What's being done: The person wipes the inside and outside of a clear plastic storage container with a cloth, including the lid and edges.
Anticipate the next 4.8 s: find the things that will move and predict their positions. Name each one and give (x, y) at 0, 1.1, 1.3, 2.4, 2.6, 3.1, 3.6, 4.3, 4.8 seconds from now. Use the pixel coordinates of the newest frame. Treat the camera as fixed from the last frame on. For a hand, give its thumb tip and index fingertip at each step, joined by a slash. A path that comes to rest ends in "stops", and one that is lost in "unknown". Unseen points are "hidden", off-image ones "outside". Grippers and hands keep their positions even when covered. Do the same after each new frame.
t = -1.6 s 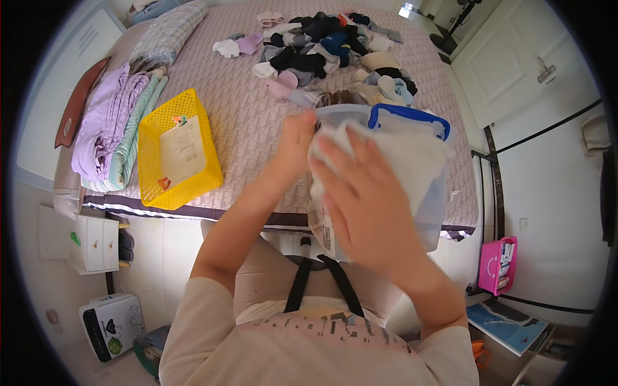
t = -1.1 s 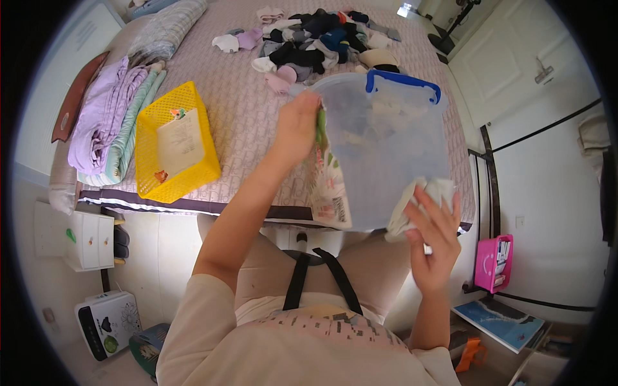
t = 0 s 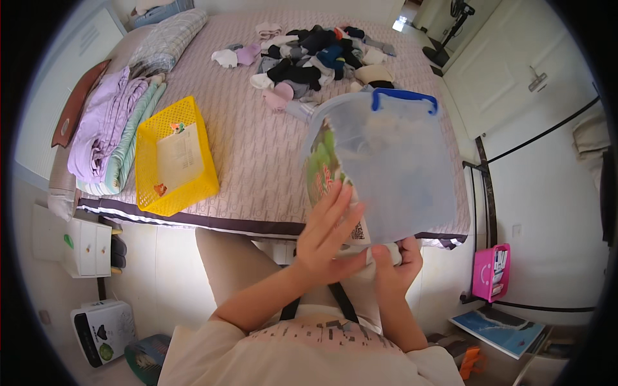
clear plastic storage container with blue latches: (381, 169) (334, 188) (341, 185) (350, 179) (350, 178) (344, 181) (341, 181) (348, 183) (345, 185)
white cleaning cloth: (388, 254) (372, 234) (385, 242) (403, 245) (398, 239) (397, 237) (396, 239) (422, 225) (426, 225)
green and white printed label: (330, 179) (323, 240) (331, 245) (346, 243) (340, 238) (340, 236) (348, 242) (356, 230) (365, 233)
left hand: (369, 244)/(363, 205) (320, 213)/(307, 192) (328, 221)/(321, 198) (337, 225)/(342, 204) (337, 209)/(339, 189) (335, 212)/(331, 196) (325, 215)/(339, 203) (343, 200)/(339, 178) (343, 220)/(348, 218)
right hand: (374, 246)/(382, 224) (349, 243)/(357, 215) (359, 248)/(366, 222) (369, 252)/(384, 227) (367, 245)/(380, 221) (367, 242)/(379, 217) (368, 243)/(377, 220) (388, 234)/(404, 212) (396, 231)/(413, 207)

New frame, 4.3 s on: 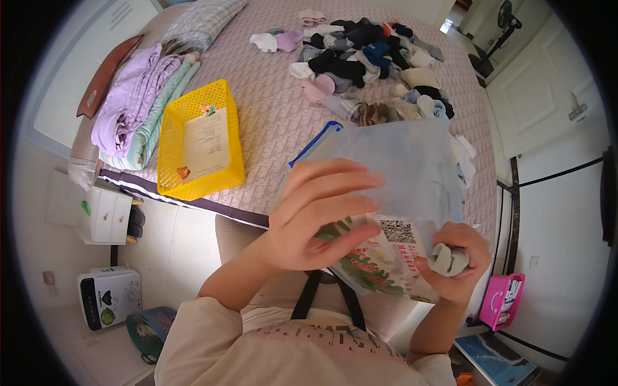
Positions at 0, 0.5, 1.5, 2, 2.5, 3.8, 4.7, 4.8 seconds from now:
clear plastic storage container with blue latches: (381, 205) (377, 204) (364, 203) (357, 205) (367, 204) (371, 203) (385, 198) (385, 196)
white cleaning cloth: (449, 260) (452, 259) (431, 251) (426, 248) (442, 248) (451, 251) (460, 253) (459, 251)
green and white printed label: (381, 257) (390, 260) (368, 255) (360, 256) (369, 251) (384, 254) (396, 250) (395, 249)
left hand: (373, 223)/(374, 206) (369, 243)/(376, 245) (347, 216)/(344, 203) (328, 206)/(337, 205) (347, 209)/(347, 186) (351, 227)/(353, 215) (364, 214)/(372, 204) (367, 212)/(373, 203)
right hand: (412, 262)/(434, 243) (421, 259)/(444, 238) (396, 253)/(417, 237) (391, 252)/(412, 236) (406, 249)/(429, 236) (414, 252)/(438, 236) (423, 252)/(449, 237) (422, 250)/(448, 235)

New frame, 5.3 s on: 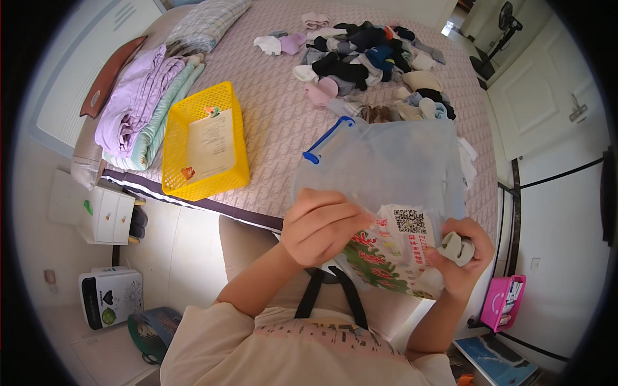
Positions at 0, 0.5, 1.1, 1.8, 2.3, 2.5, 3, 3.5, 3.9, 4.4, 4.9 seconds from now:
clear plastic storage container with blue latches: (381, 200) (381, 199) (386, 198) (397, 199) (404, 196) (406, 196) (413, 195) (420, 195) (419, 196) (411, 192) (405, 191)
white cleaning cloth: (457, 249) (459, 248) (475, 242) (487, 240) (494, 235) (495, 233) (495, 234) (502, 234) (501, 234) (498, 222) (494, 214)
green and white printed label: (391, 249) (394, 249) (410, 246) (420, 247) (426, 243) (429, 242) (427, 240) (437, 243) (435, 243) (432, 239) (425, 235)
left hand: (357, 215)/(364, 216) (357, 224)/(366, 225) (364, 233)/(382, 230) (375, 239)/(394, 242) (386, 243)/(400, 248) (387, 244)/(398, 248) (387, 216)/(406, 195) (389, 222)/(407, 222) (382, 230)/(398, 229) (371, 229)/(388, 231) (372, 229)/(374, 233)
right hand: (420, 252)/(443, 230) (423, 253)/(445, 229) (442, 247)/(463, 227) (459, 247)/(475, 224) (468, 240)/(481, 216) (469, 239)/(483, 215) (470, 239)/(486, 223) (478, 240)/(489, 221) (476, 241)/(488, 217) (472, 232)/(483, 208) (468, 224)/(480, 204)

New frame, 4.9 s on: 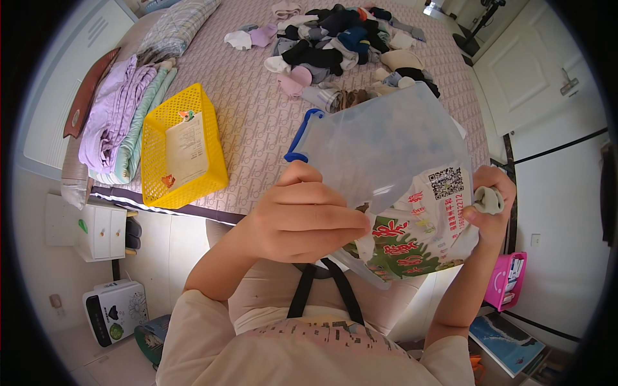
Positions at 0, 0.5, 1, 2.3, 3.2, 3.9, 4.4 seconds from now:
clear plastic storage container with blue latches: (384, 181) (377, 181) (394, 173) (337, 240) (373, 239) (370, 238) (350, 242)
white cleaning cloth: (488, 200) (483, 190) (494, 164) (363, 245) (469, 242) (467, 244) hidden
green and white printed label: (410, 229) (409, 223) (415, 207) (342, 236) (374, 237) (370, 236) (350, 242)
left hand: (349, 226)/(350, 231) (337, 231)/(351, 229) (337, 239)/(340, 216) (316, 239)/(313, 228) (375, 248)/(390, 209) (372, 253)/(385, 220) (315, 240)/(292, 175)
right hand: (459, 212)/(472, 189) (455, 208)/(464, 180) (471, 173)/(474, 152) (346, 244)/(335, 221) (479, 221)/(475, 226) (487, 222)/(487, 226) (355, 260)/(346, 234)

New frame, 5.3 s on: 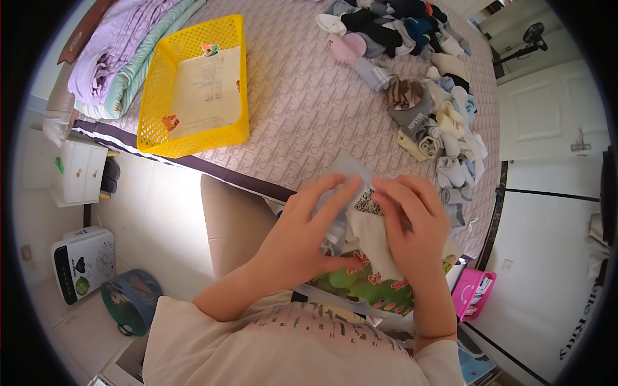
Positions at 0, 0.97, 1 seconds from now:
left hand: (351, 263)/(359, 183) (349, 240)/(352, 179) (350, 229)/(352, 180)
right hand: (379, 200)/(382, 187) (401, 225)/(415, 208) (396, 226)/(410, 210)

